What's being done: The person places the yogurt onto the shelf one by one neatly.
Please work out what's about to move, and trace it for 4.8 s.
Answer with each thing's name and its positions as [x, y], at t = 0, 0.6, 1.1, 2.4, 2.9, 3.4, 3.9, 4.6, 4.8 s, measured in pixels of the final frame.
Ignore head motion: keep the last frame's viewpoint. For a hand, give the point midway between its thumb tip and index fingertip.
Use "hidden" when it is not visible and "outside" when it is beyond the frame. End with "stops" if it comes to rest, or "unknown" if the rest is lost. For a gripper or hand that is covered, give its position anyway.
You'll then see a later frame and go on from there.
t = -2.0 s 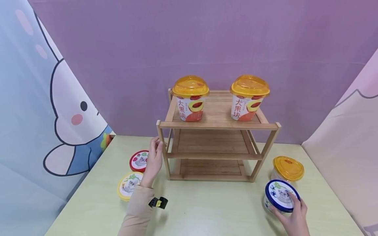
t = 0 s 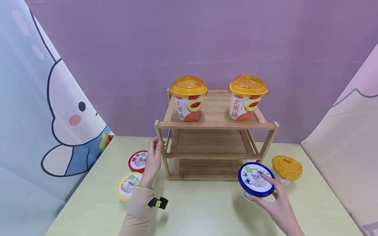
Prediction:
white yogurt cup with blue-rimmed lid: [256, 182] [233, 168] [217, 156] [192, 140] [190, 139] stops
right hand: [256, 185] [234, 171] [218, 158] [192, 135] [190, 130] [189, 130] [189, 131] [193, 137] [197, 142]

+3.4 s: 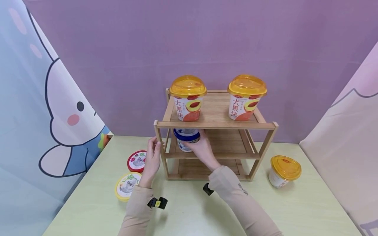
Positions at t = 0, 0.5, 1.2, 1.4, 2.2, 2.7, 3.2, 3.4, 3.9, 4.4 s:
right hand: [188, 130] [188, 131] [192, 137] [197, 142] [217, 162] [237, 169] [259, 173] [268, 173] [286, 170] [288, 168]

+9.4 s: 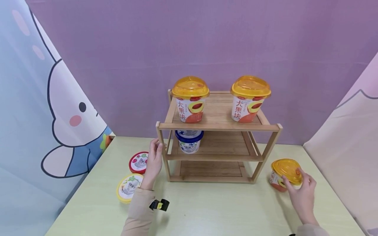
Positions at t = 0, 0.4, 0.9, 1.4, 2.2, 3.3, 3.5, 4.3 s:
peach yogurt cup with orange lid: [285, 175] [285, 175] [286, 175] [286, 175] [293, 175] [273, 164] [266, 160] [250, 149]
right hand: [291, 173] [290, 175] [289, 174] [290, 176] [298, 176] [281, 166] [273, 160] [256, 146]

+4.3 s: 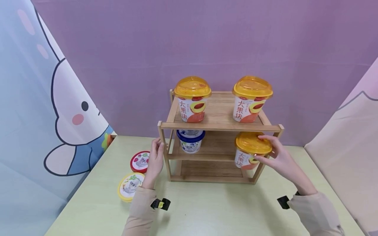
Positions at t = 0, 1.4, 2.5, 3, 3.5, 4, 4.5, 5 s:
peach yogurt cup with orange lid: [252, 149] [244, 139] stops
right hand: [257, 146] [250, 130] [253, 134] [257, 144] [276, 151] [281, 146] [275, 145] [274, 146]

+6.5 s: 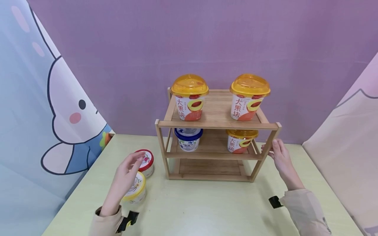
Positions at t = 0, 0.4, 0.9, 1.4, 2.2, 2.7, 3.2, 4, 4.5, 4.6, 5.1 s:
white yogurt cup with yellow-rimmed lid: [133, 187] [133, 187] [134, 187] [133, 186] [135, 186] [137, 186] [139, 186] stops
left hand: [142, 156] [141, 172] [137, 186] [133, 191] [136, 190] [138, 190] [142, 188] [141, 189] [142, 189] stops

